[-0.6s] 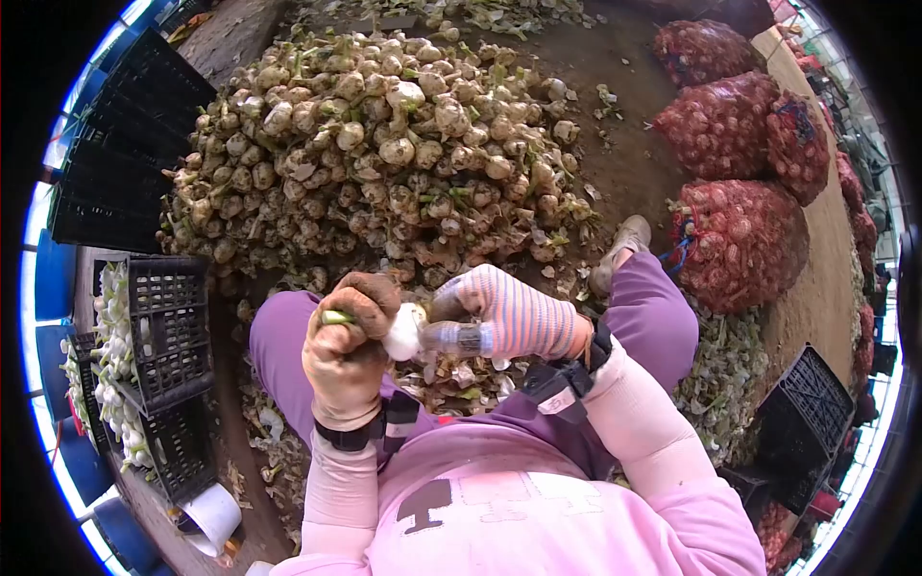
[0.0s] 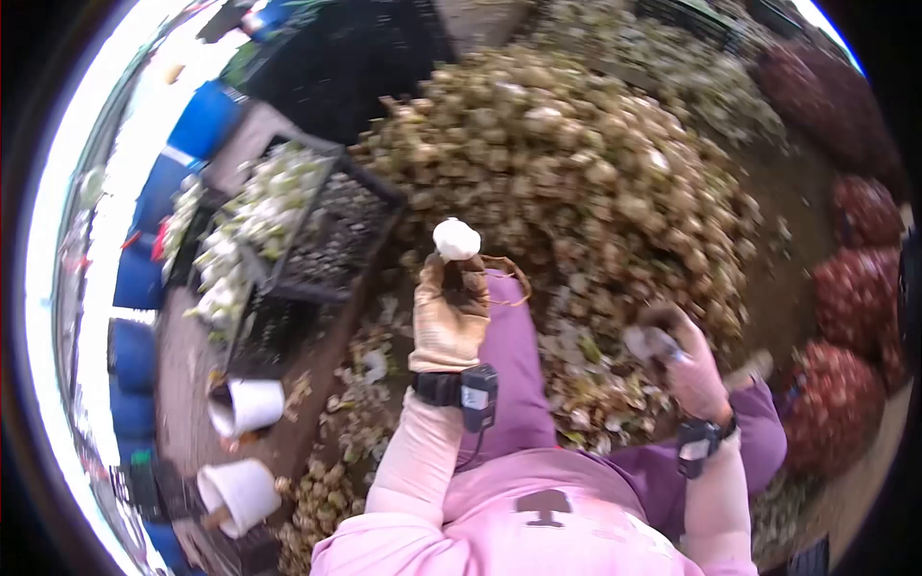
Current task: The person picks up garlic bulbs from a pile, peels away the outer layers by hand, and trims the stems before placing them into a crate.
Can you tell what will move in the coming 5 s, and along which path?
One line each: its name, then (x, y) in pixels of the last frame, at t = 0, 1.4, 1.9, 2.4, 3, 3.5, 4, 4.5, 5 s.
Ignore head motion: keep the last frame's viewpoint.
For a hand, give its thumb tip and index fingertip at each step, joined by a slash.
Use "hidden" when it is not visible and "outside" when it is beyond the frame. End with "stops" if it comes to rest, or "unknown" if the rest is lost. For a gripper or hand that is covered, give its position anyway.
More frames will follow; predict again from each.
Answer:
garlic bulb with green stem: hidden (669, 261) (685, 330) (684, 306) (685, 319) (685, 342) (640, 310) (642, 291) (664, 325)
left hand: (429, 261)/(443, 249) (667, 271)/(678, 228) (687, 358)/(697, 294) (669, 277)/(687, 286) (690, 308)/(686, 289) (685, 326)/(688, 281) (623, 272)/(629, 281) (614, 278)/(626, 261) (654, 307)/(657, 296)
right hand: (651, 335)/(642, 327) (719, 295)/(716, 274) (720, 327)/(701, 306) (718, 328)/(696, 308) (713, 322)/(705, 296) (712, 307)/(707, 289) (742, 325)/(723, 307) (670, 357)/(670, 330) (651, 363)/(670, 347)

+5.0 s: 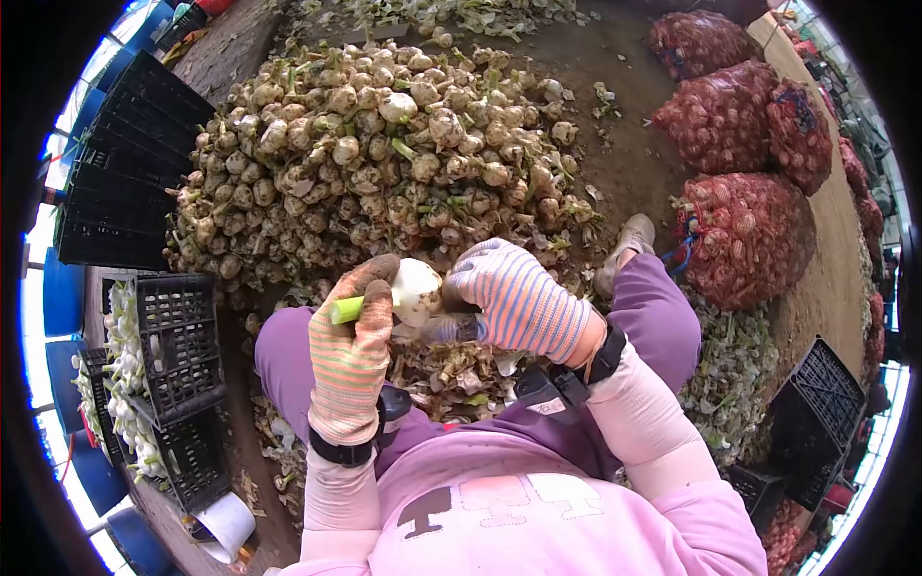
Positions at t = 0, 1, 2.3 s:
garlic bulb with green stem: (413, 292) (417, 317) (389, 302)
left hand: (384, 285)/(391, 265) (438, 325)/(408, 273) (336, 281)/(368, 261)
right hand: (431, 335)/(458, 300) (447, 299)/(424, 287) (468, 381)/(435, 363)

